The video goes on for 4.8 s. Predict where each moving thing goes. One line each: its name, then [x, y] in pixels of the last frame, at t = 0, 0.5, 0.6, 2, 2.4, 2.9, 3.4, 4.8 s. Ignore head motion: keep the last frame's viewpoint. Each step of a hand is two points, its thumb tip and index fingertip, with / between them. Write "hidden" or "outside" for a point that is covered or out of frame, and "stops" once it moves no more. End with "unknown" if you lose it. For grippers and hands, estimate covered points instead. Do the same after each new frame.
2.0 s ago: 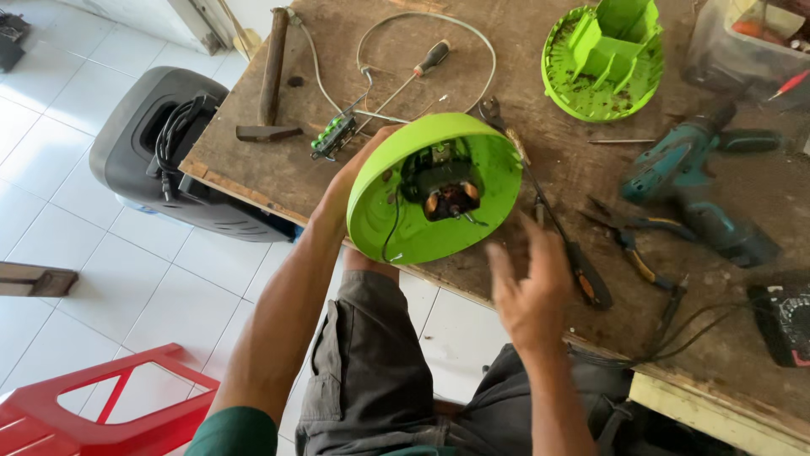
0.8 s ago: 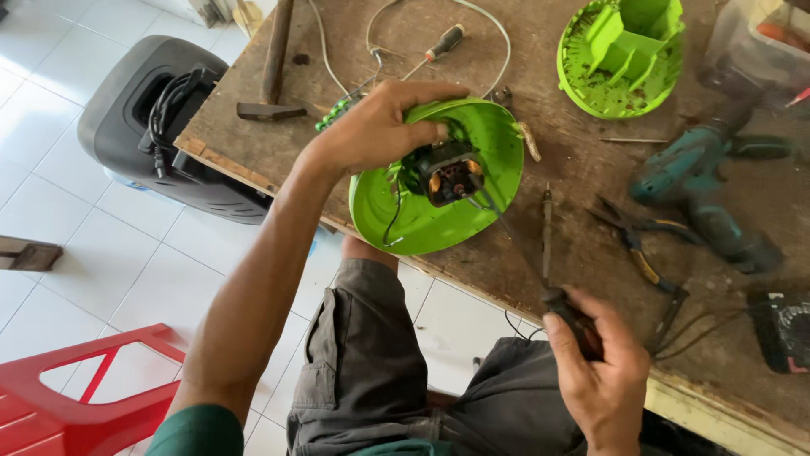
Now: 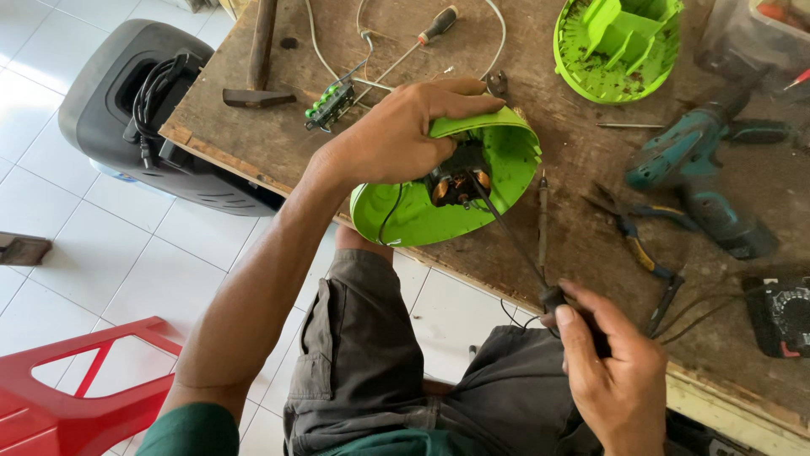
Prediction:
green plastic blender housing with motor: [448, 179] [456, 179] [453, 178] [456, 177] [455, 175] [460, 172] [455, 171] [484, 178]
left hand: [443, 151]/[508, 112] [443, 165]/[514, 124] [443, 165]/[515, 125] [437, 165]/[511, 123] [445, 182]/[481, 99] [456, 181]/[477, 96] [452, 175]/[476, 95] [479, 199]/[505, 118]
right hand: [567, 320]/[564, 292] [568, 331]/[574, 294] [567, 330]/[564, 296] [537, 332]/[542, 291] [532, 329]/[540, 285] [538, 327]/[538, 286] [536, 325]/[539, 282] [550, 339]/[553, 304]

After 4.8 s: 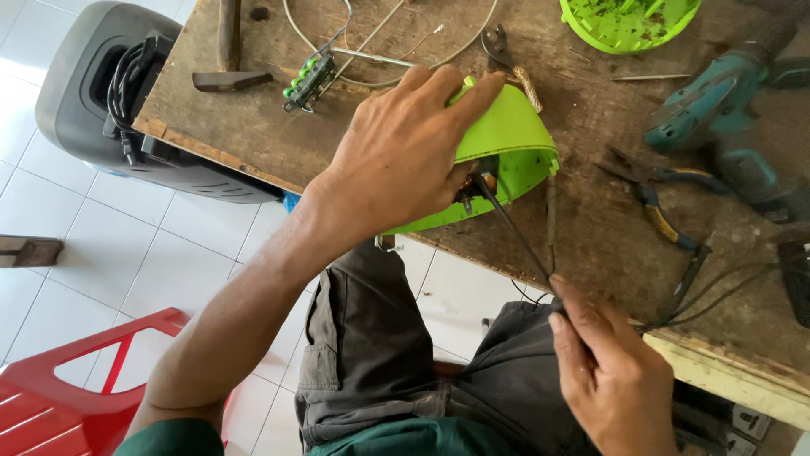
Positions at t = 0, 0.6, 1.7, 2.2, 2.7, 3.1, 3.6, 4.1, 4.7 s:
green plastic blender housing with motor: [476, 155] [454, 167] [472, 167] [464, 171] [470, 166] [472, 166] [473, 161] [508, 149] [507, 146]
long black-handled screwdriver: [540, 267] [528, 283] [521, 272] [525, 267] [531, 271] [535, 266] [535, 265] [533, 269] [528, 267]
left hand: [473, 178]/[497, 82] [436, 91]/[420, 157] [450, 97]/[458, 127] [428, 117]/[451, 110] [430, 113]/[454, 109] [433, 112]/[455, 106] [408, 79]/[441, 80] [519, 193]/[518, 94] [512, 192]/[517, 97]
right hand: [559, 327]/[561, 289] [546, 346]/[545, 306] [528, 336]/[539, 305] [536, 328]/[543, 299] [540, 329]/[549, 293] [544, 325]/[549, 285] [542, 324]/[552, 280] [535, 324]/[548, 289] [529, 317]/[540, 278]

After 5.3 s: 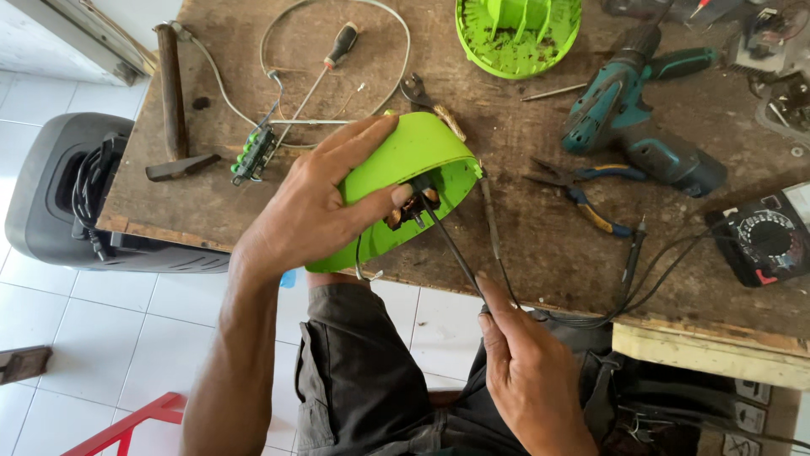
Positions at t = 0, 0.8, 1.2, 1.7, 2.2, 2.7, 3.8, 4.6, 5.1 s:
green plastic blender housing with motor: [399, 185] [394, 184] [380, 175] [369, 165] [366, 163] [363, 163] [361, 164] [364, 166] [397, 191]
long black-handled screwdriver: [472, 279] [469, 281] [466, 265] [461, 247] [454, 239] [447, 241] [447, 242] [447, 246] [469, 292]
left hand: [403, 200]/[391, 126] [394, 202]/[382, 122] [373, 157]/[367, 94] [353, 126]/[355, 85] [341, 120]/[350, 86] [335, 124]/[345, 87] [335, 125]/[346, 88] [338, 129]/[347, 90] [397, 215]/[379, 129]
right hand: [485, 332]/[487, 288] [476, 327]/[481, 288] [472, 325]/[484, 264] [469, 306]/[481, 251] [454, 300]/[466, 246] [442, 305]/[454, 253] [442, 306]/[454, 255] [445, 309]/[455, 262] [480, 338]/[478, 295]

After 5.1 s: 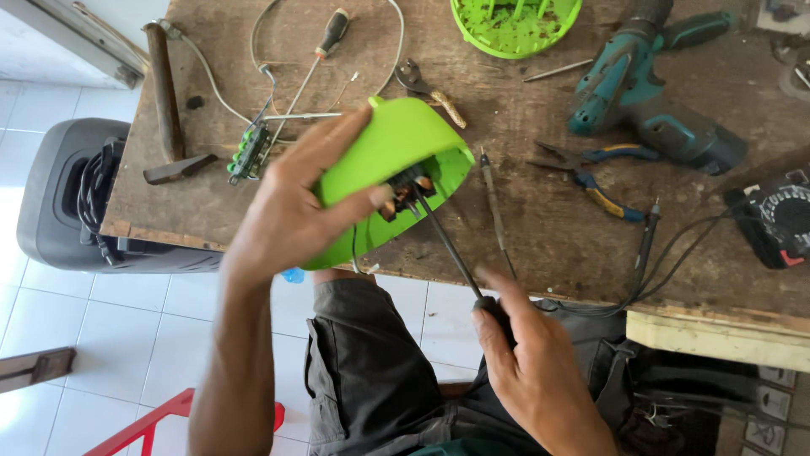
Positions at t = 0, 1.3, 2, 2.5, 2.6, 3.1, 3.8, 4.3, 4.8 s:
green plastic blender housing with motor: [386, 177] [373, 180] [397, 184] [387, 202] [385, 202] [386, 213] [390, 196] [387, 194] [383, 182]
long black-handled screwdriver: [468, 277] [482, 265] [480, 274] [508, 275] [512, 276] [531, 277] [471, 277] [468, 270] [463, 281]
left hand: [386, 203]/[365, 113] [359, 131]/[397, 120] [352, 158]/[358, 150] [335, 161]/[352, 155] [336, 162]/[347, 160] [337, 156]/[349, 156] [340, 165]/[357, 150] [336, 163]/[358, 155] [338, 142]/[359, 140]
right hand: [480, 324]/[478, 280] [490, 303]/[484, 281] [494, 312]/[493, 288] unknown

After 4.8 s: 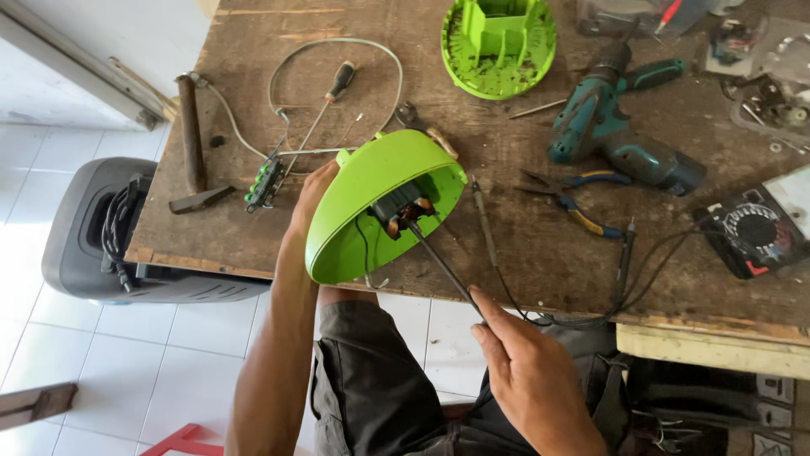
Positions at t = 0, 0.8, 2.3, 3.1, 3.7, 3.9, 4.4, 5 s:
long black-handled screwdriver: [461, 289] [457, 269] [449, 287] [454, 287] [450, 278] [448, 279] [449, 284] [453, 283]
left hand: [343, 171]/[361, 170] [345, 167]/[354, 160] [356, 212]/[360, 180] [347, 188]/[366, 191] [351, 171]/[371, 173] [348, 170]/[368, 172] [347, 170]/[365, 184] [345, 177]/[349, 201]
right hand: [479, 341]/[476, 298] [477, 324]/[471, 280] [459, 320]/[469, 316] [460, 320]/[479, 328] [457, 310]/[472, 324] [455, 311]/[473, 320] [454, 315]/[471, 331] [459, 322]/[478, 321]

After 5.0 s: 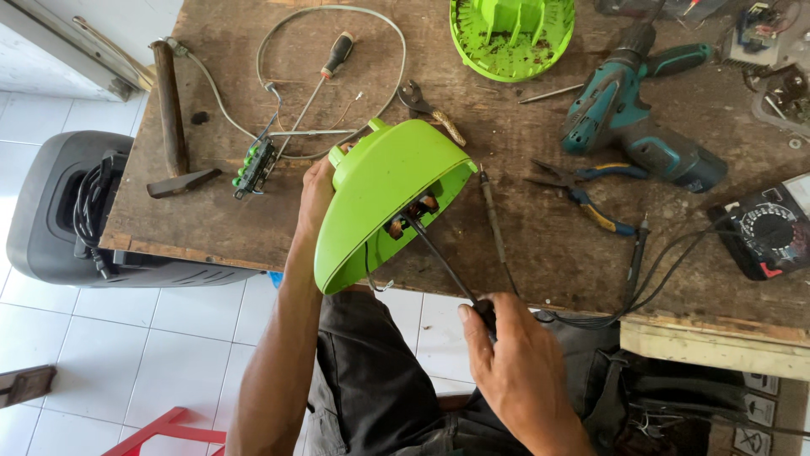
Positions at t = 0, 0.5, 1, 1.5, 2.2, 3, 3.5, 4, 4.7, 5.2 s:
green plastic blender housing with motor: [390, 200] [391, 206] [390, 205] [387, 212] [386, 213] [401, 215] [402, 205] [397, 209] [387, 221] [397, 214]
long black-handled screwdriver: [459, 281] [458, 289] [457, 286] [456, 285] [462, 283] [481, 282] [482, 282] [468, 286] [456, 296] [461, 289]
left hand: [343, 162]/[347, 189] [346, 166]/[365, 157] [353, 166]/[369, 169] [355, 186]/[358, 157] [341, 173]/[357, 163] [344, 172]/[365, 165] [344, 175]/[363, 162] [342, 175]/[361, 163] [340, 179]/[339, 205] [349, 165]/[345, 196]
right hand: [466, 323]/[486, 322] [460, 325]/[473, 326] [460, 319]/[481, 327] [465, 318]/[481, 333] [469, 316]/[485, 328] [490, 306]/[503, 315] [486, 325]/[500, 289] [463, 327]/[482, 290] [455, 340]/[474, 317] [466, 328]/[477, 314]

